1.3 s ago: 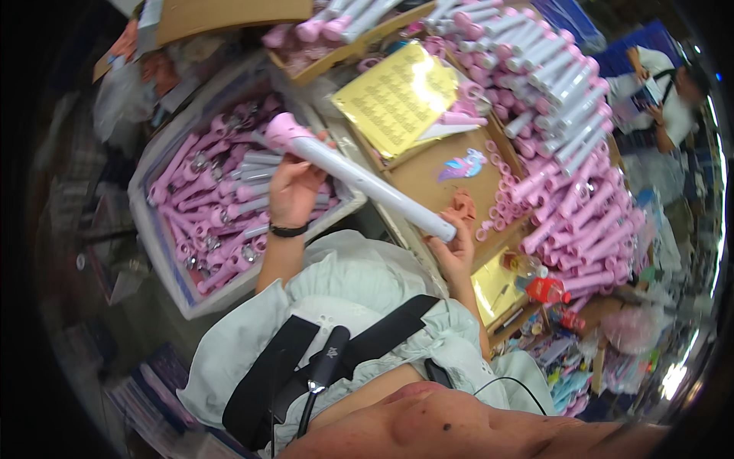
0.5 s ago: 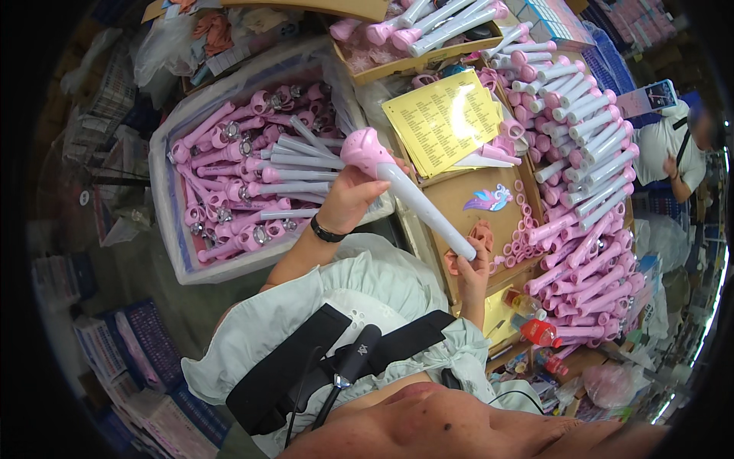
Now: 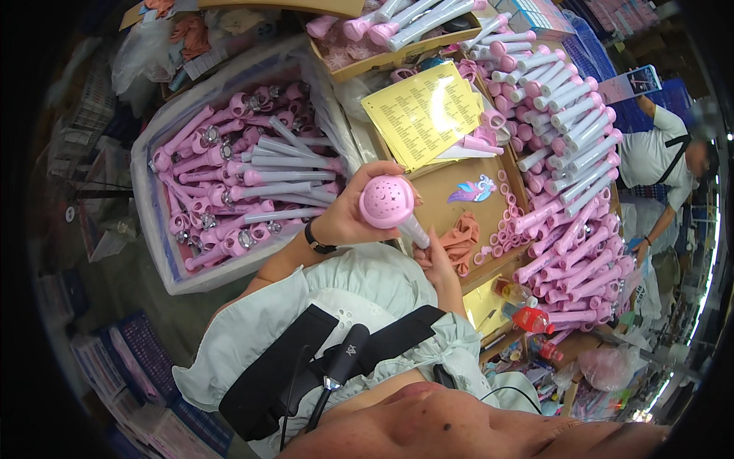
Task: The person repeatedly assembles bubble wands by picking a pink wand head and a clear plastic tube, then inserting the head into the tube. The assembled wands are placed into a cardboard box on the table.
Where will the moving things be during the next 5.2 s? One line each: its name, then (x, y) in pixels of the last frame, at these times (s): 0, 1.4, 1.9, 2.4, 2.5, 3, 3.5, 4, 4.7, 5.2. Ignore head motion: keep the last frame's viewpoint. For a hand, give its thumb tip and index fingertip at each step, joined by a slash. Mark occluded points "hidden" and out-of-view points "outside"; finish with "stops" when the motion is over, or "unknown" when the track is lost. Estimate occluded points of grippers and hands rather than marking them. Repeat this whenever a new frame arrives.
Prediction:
white wand with pink head: (405, 221) (411, 215) (460, 221) (603, 125) (602, 124) (589, 118) hidden hidden hidden hidden
white wand with pink head: hidden hidden hidden hidden hidden hidden hidden (289, 195) (467, 168) (355, 172)
left hand: (397, 241)/(400, 170) (301, 127)/(304, 167) (341, 144)/(335, 175) (263, 195)/(271, 207) (251, 206)/(260, 218) (261, 218)/(270, 226) (303, 179)/(308, 181) (292, 188)/(286, 188) (384, 213)/(382, 181) (321, 145)/(333, 116)
right hand: (431, 229)/(413, 244) (484, 251)/(467, 253) (540, 244)/(524, 233) (587, 129)/(595, 130) (584, 126)/(593, 126) (566, 121)/(580, 116) (533, 182)/(542, 177) (434, 242)/(438, 235) (421, 178)/(420, 183) (438, 215)/(400, 213)

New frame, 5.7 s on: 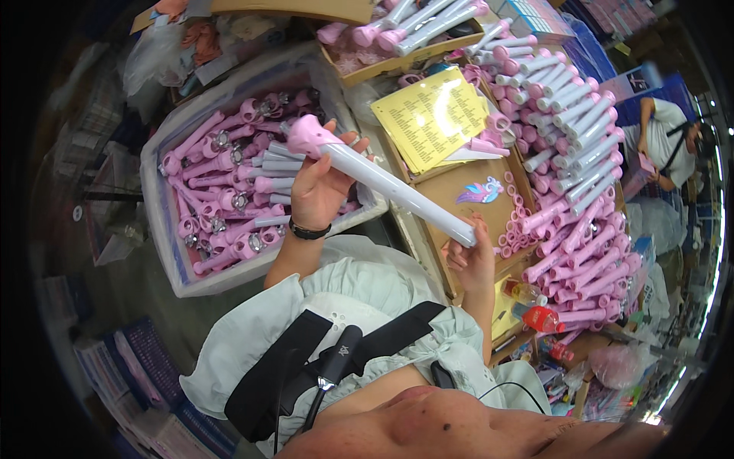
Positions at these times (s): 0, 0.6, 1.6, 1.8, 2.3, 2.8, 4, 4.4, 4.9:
white wand with pink head: (384, 184) (406, 206) (436, 241) (432, 235) (404, 217) (581, 163) (594, 178) hidden hidden
left hand: (323, 158)/(333, 123) (325, 154)/(342, 151) (394, 217)/(456, 199) (399, 208)/(452, 203) (337, 152)/(369, 155) (336, 153)/(346, 151) (314, 192)/(312, 190) (338, 179)/(336, 176) (316, 179)/(321, 167)
right hand: (482, 224)/(457, 218) (498, 235)/(475, 232) (414, 211)/(411, 230) (411, 215)/(411, 235) (459, 241)/(439, 247) (577, 225)/(568, 201) (560, 189)/(568, 187) (480, 251)/(485, 244) (458, 248)/(463, 241)

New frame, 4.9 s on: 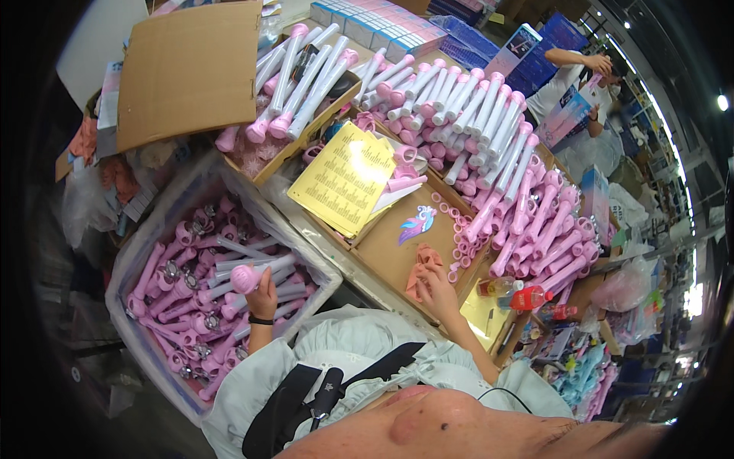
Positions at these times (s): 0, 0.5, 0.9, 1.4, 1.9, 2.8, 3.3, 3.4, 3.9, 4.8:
white wand with pink head: (255, 281) (313, 266) (317, 257) (390, 188) (468, 260) (501, 274) (496, 339) (494, 341) (477, 338) (395, 285)
left hand: (268, 280)/(268, 268) (287, 250)/(236, 222) (225, 207)/(246, 169) (409, 232)/(407, 226) (399, 283)/(400, 266) (491, 298)/(502, 263) (519, 271)/(528, 275) (517, 261)/(526, 260) (456, 244)/(441, 275) (337, 243)/(351, 234)
right hand: (418, 284)/(420, 276) (356, 305)/(350, 285) (367, 305)/(376, 281) (389, 283)/(391, 263) (512, 255)/(503, 246) (470, 318)/(474, 311) (468, 381)/(477, 376) (469, 385)/(479, 381) (510, 369)/(498, 365) (440, 292)/(422, 306)

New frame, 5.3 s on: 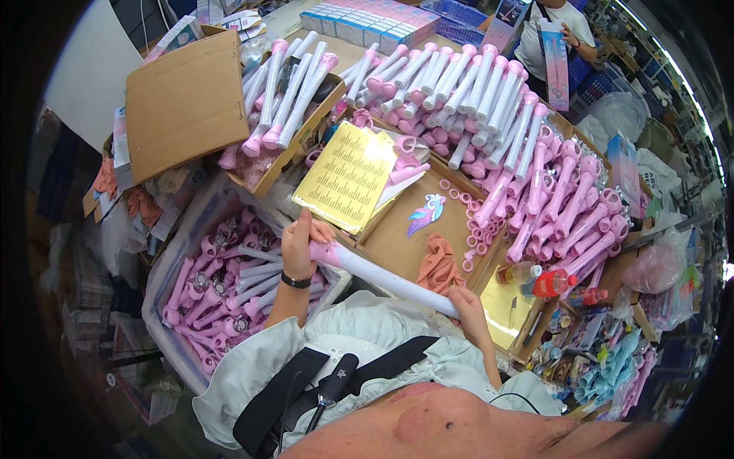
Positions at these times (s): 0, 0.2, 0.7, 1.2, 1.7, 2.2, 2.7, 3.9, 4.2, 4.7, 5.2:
white wand with pink head: (384, 279) (394, 265) (411, 271) (410, 274) (374, 238) (383, 243) (376, 235) (360, 242) (389, 226) (524, 156) (531, 139)
left hand: (302, 212)/(318, 241) (293, 201)/(321, 195) (418, 296)/(421, 259) (418, 293)/(418, 257) (363, 223)/(351, 196) (371, 233)/(367, 208) (370, 229)/(359, 203) (353, 232)/(345, 203) (393, 258)/(392, 227) (382, 300)/(383, 276) (360, 327)/(347, 309)
right hand: (453, 289)/(443, 298) (456, 283)/(442, 293) (417, 269)/(404, 271) (422, 270)/(410, 265) (444, 279)/(432, 268) (468, 272)/(445, 286) (454, 275)/(437, 273) (425, 295)/(416, 289) (399, 312)/(398, 296) (491, 188)/(486, 196) (496, 150)/(508, 150)

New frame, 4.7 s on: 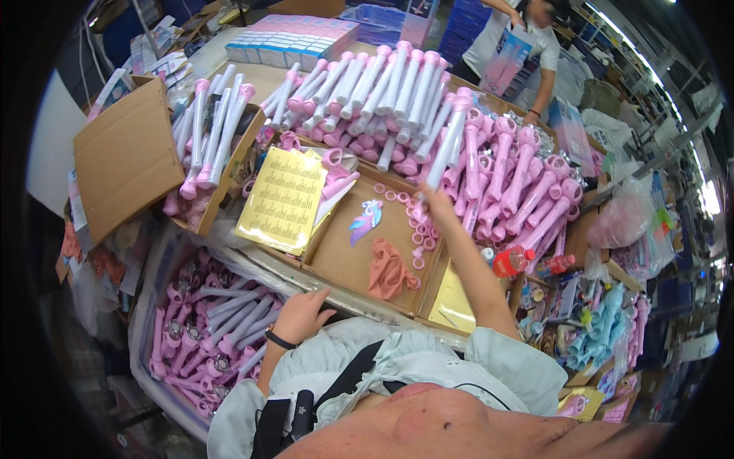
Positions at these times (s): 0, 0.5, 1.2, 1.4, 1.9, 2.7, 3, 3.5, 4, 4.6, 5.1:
white wand with pink head: (448, 143) (459, 126) stops
white wand with pink head: hidden hidden hidden (271, 326) (266, 338) (389, 244) (372, 234) (284, 270) (270, 281) (356, 234) (366, 239)
left hand: (332, 314)/(328, 291) (321, 344)/(306, 329) (256, 329)/(257, 330) (250, 319)/(242, 321) (242, 338)/(230, 337) (354, 299)/(348, 281) (349, 307)/(348, 294) (258, 255)/(265, 228) (210, 258)/(209, 239) (336, 279)/(326, 263) (346, 306)/(353, 284)
right hand: (421, 182)/(420, 191) (428, 143)/(441, 140) (412, 215)/(411, 213) (377, 276)/(379, 273) (366, 287)/(369, 282) (428, 201)/(423, 181) (334, 253)/(337, 253) (318, 302)/(321, 286) (352, 285)/(344, 285) (357, 269)/(354, 253) (385, 222)/(362, 211)

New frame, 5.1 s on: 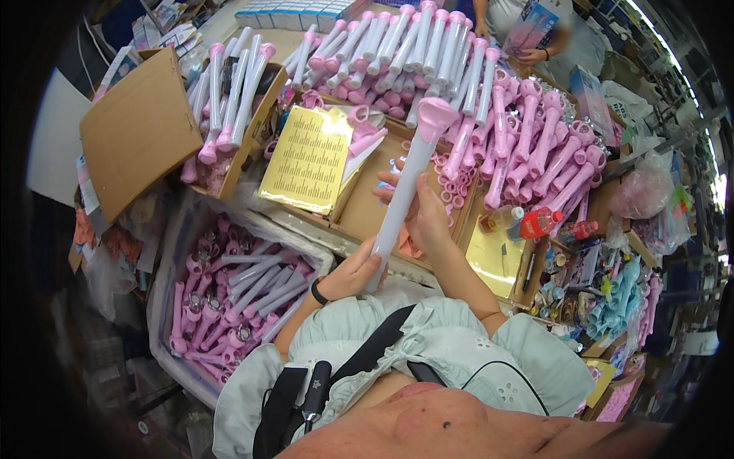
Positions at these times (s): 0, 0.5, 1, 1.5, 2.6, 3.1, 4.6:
white wand with pink head: (405, 193) (400, 198) (412, 180) (410, 190) (410, 198) (404, 197) (475, 62)
left hand: (384, 263)/(390, 241) (374, 273)/(399, 247) (384, 262)/(374, 220) (364, 253)/(383, 239) (382, 282)/(376, 255) (384, 287)/(379, 260) (363, 293)/(351, 288)
right hand: (426, 174)/(399, 164) (416, 195)/(387, 181) (406, 203)/(406, 178) (417, 198)/(411, 173) (393, 216)/(393, 198) (382, 226)/(384, 205) (462, 85)/(473, 77)

